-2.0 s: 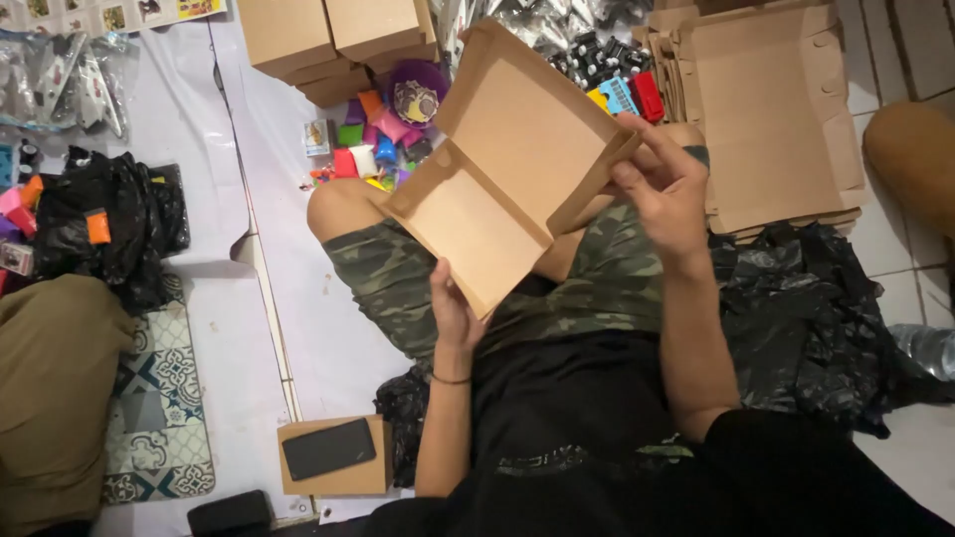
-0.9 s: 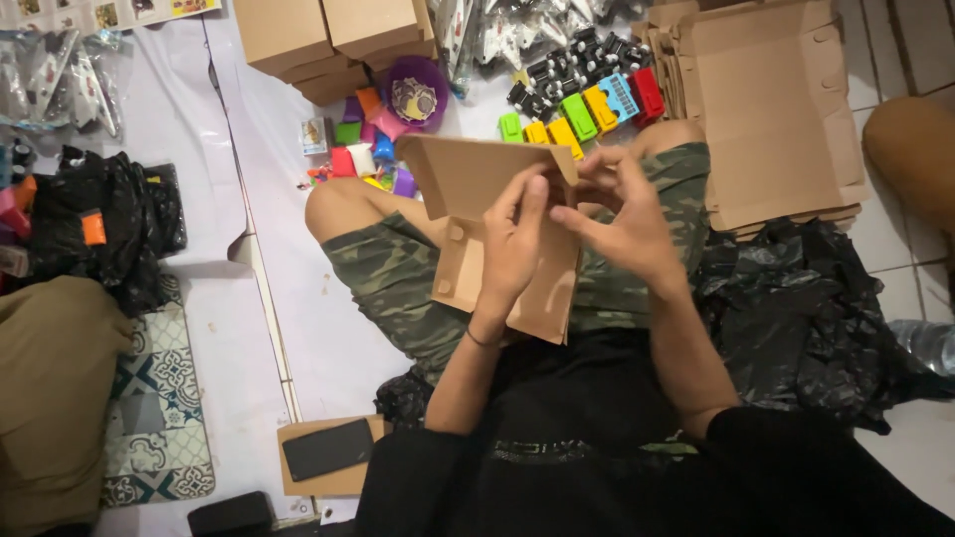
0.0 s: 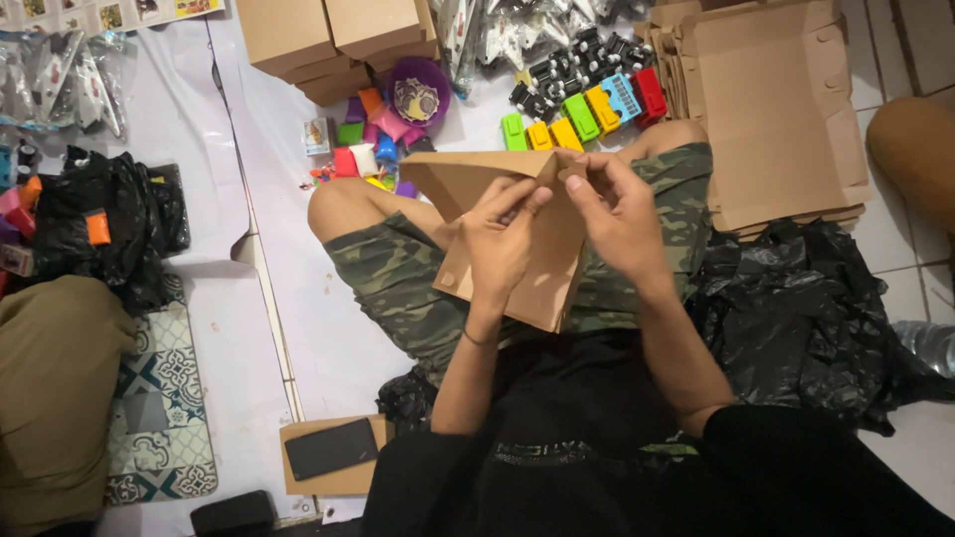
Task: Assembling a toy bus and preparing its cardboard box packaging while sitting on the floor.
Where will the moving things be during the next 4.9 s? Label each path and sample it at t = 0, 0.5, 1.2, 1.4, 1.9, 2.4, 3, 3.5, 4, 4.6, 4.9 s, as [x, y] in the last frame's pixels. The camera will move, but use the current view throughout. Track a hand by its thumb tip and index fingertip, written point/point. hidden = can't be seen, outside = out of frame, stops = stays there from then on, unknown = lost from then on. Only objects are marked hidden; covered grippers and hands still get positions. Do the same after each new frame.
brown cardboard clamshell box: [504, 236] [504, 238] [515, 238] [516, 238] [515, 238] [514, 237] [505, 229] [507, 230] [520, 241] [543, 242] [544, 241]
left hand: [552, 189]/[550, 184] [559, 195]/[550, 196] [550, 188]/[543, 190] [549, 190]/[541, 194] [547, 193]/[541, 194] [535, 189]/[538, 181] [552, 188]/[548, 177] [539, 200]/[549, 189] [534, 200]/[537, 190] [556, 201]/[547, 185] [551, 198]/[544, 186]
right hand: [569, 173]/[567, 164] [558, 183]/[560, 183] [556, 180]/[562, 184] [553, 182]/[559, 186] [552, 183]/[555, 189] [551, 194]/[557, 178] [556, 184]/[560, 177] [544, 213]/[554, 198] [538, 208]/[549, 198] [550, 183]/[549, 182] [550, 187]/[549, 187]

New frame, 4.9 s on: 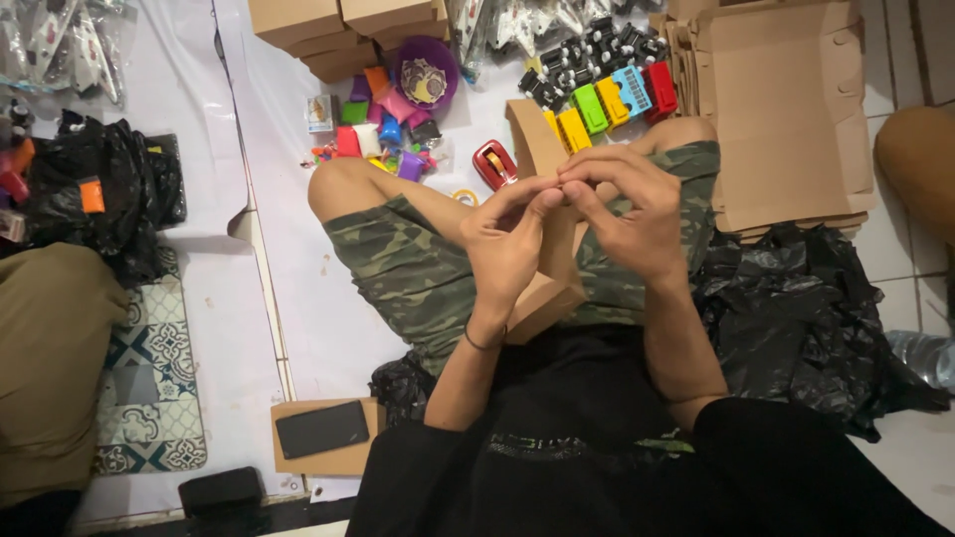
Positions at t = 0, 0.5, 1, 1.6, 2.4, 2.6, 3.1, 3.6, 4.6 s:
brown cardboard clamshell box: [552, 231] [543, 213] [522, 168] [493, 176] [556, 160] [535, 169] [525, 181] [493, 173] [516, 213]
left hand: [561, 188]/[555, 175] [595, 213]/[560, 167] [599, 229]/[600, 199] [587, 264]/[611, 256] [592, 280]/[580, 251] [588, 244]/[574, 208] [576, 251]/[568, 218] [545, 192]/[550, 175] [559, 198]/[544, 163]
right hand: [561, 176]/[561, 176] [581, 163]/[578, 167] [623, 146]/[604, 118] [599, 172]/[595, 148] [602, 178]/[663, 105] [573, 205]/[631, 125] [557, 225]/[588, 175] [561, 228]/[583, 182] [578, 215]/[589, 186]

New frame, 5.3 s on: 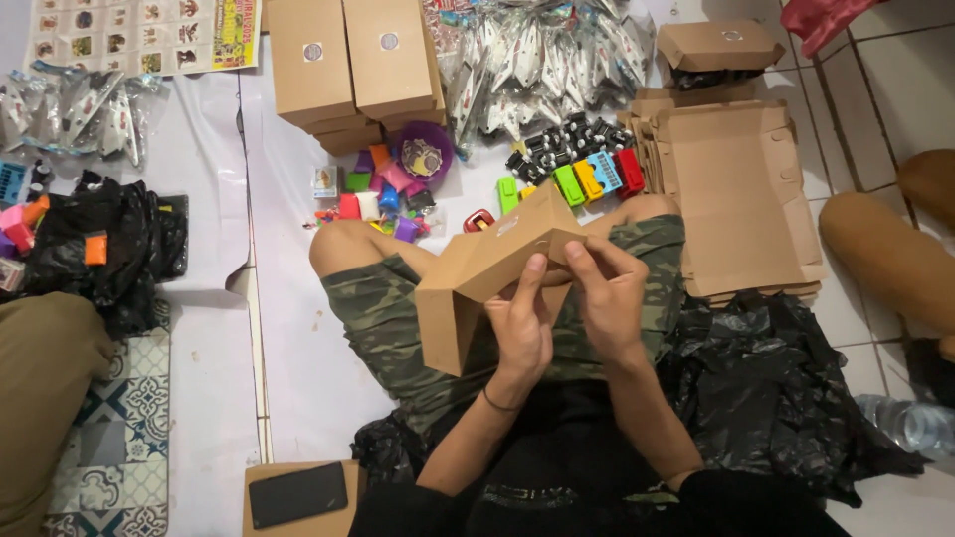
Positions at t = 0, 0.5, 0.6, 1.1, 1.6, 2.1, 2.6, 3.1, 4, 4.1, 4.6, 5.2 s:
brown cardboard clamshell box: [492, 272] [488, 278] [488, 277] [487, 277] [485, 279] [486, 278] [504, 269] [518, 332] [522, 321] [522, 323] [528, 282] [573, 258]
left hand: [535, 256]/[519, 227] [524, 260]/[501, 237] [524, 263]/[499, 241] [522, 258]/[496, 233] [519, 258]/[497, 236] [517, 260]/[502, 242] [590, 330]/[583, 333] [508, 273]/[511, 250] [461, 283]/[444, 287] [462, 285]/[447, 288] [496, 279]/[505, 269] [556, 303]/[560, 263]
right hand: [570, 241]/[564, 244] [560, 244]/[563, 240] [559, 242]/[559, 237] [553, 251]/[557, 247] [551, 244]/[552, 244] [528, 251]/[531, 247] [561, 218]/[557, 218] [501, 279]/[491, 283] [492, 317]/[493, 289] [494, 322]/[499, 299] [523, 305]/[519, 301] [566, 299]/[571, 295]

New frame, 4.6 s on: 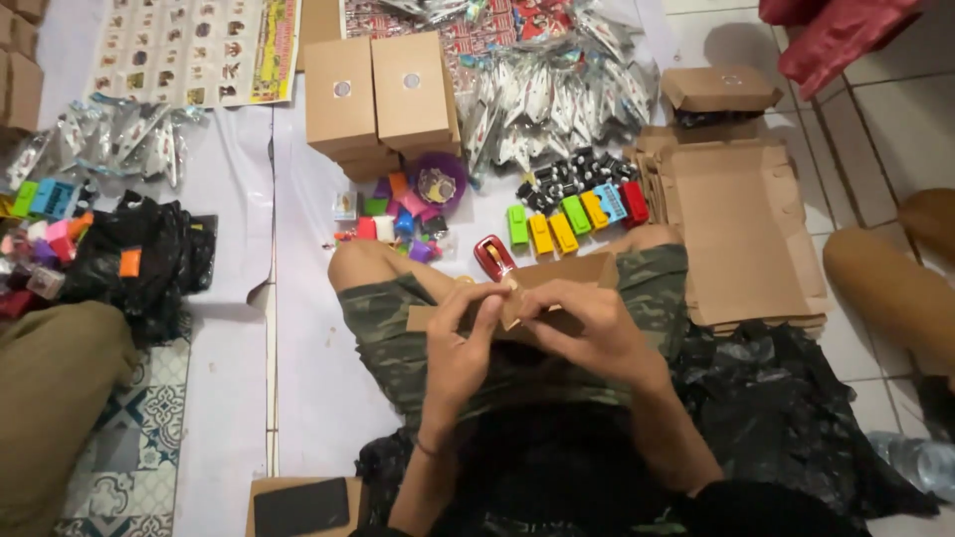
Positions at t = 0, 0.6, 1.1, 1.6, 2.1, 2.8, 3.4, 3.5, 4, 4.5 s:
brown cardboard clamshell box: [530, 298] [570, 275] [563, 284] [548, 262] [521, 281] [531, 309] [520, 323] stops
left hand: [501, 295]/[509, 286] [554, 316]/[558, 280] [565, 309]/[566, 272] [545, 259]/[551, 228] [534, 283]/[545, 257] [538, 309]/[549, 285] [538, 352]/[542, 326] [534, 355]/[537, 330] [521, 352]/[527, 347] [519, 345]/[532, 358]
right hand: [526, 320]/[521, 316] [564, 313]/[567, 309] [566, 303]/[576, 308] [556, 258]/[571, 261] [547, 280]/[562, 281] [539, 304]/[547, 301] [539, 345]/[543, 346] [539, 345]/[539, 348] [535, 364]/[535, 358] [534, 370]/[535, 374]

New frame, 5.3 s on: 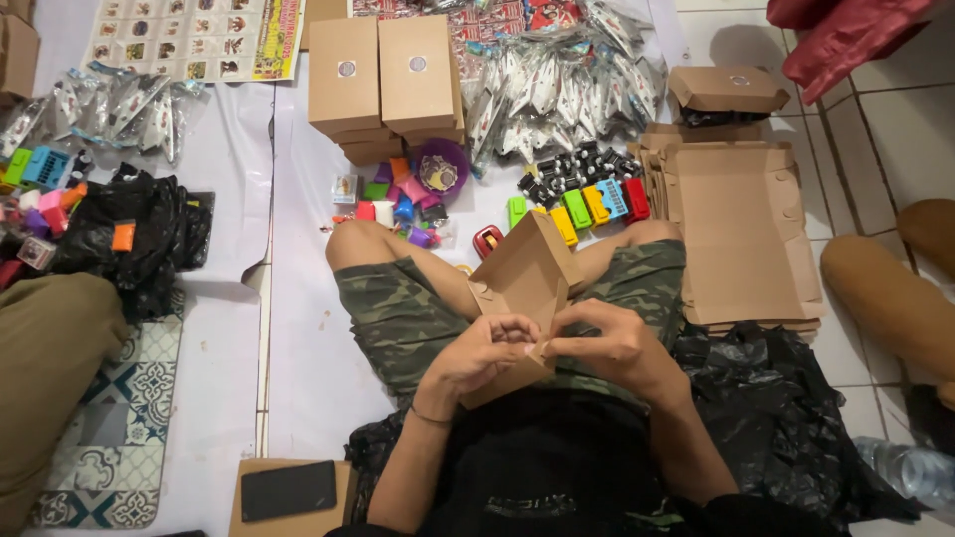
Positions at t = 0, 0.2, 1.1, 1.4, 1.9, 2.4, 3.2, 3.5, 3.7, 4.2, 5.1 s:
brown cardboard clamshell box: [519, 306] [519, 302] [526, 290] [525, 290] [522, 289] [529, 248] [492, 252] [500, 261] stops
left hand: [538, 348]/[541, 334] [541, 343]/[544, 326] [546, 310]/[549, 292] [533, 314]/[538, 294] [534, 319]/[536, 298] [545, 282]/[557, 258] [566, 283]/[552, 268] [575, 291]/[565, 274] [577, 293]/[570, 277] [580, 299]/[573, 282] [578, 296]/[562, 291]
right hand: [561, 330]/[536, 348] [565, 326]/[539, 344] [555, 340]/[559, 299] [551, 340]/[554, 299] [544, 338]/[550, 298] [562, 302]/[569, 263] [563, 281]/[569, 273] [588, 283]/[589, 282] [589, 290]/[593, 292] [587, 295]/[588, 297] [573, 302]/[583, 289]

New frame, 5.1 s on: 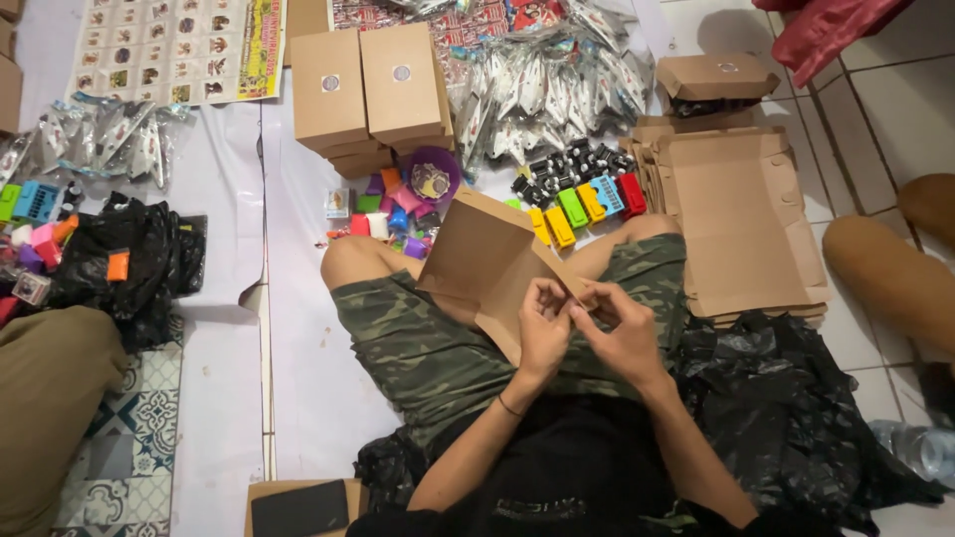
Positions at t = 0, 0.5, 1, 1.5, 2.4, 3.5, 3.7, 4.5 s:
brown cardboard clamshell box: [492, 272] [498, 270] [497, 265] [488, 266] [515, 271] [581, 307] [569, 271] [505, 218]
left hand: [575, 300]/[559, 296] [574, 304]/[561, 289] [571, 303]/[561, 304] [570, 303]/[560, 304] [546, 280]/[529, 266] [532, 314]/[521, 317] [516, 297]/[500, 298] [529, 255]/[497, 275]
right hand: [570, 308]/[580, 295] [570, 307]/[577, 304] [578, 312]/[581, 295] [577, 306]/[582, 287] [563, 315]/[583, 281] [656, 249]/[616, 252] [687, 252]/[630, 248] [550, 263]/[560, 240]

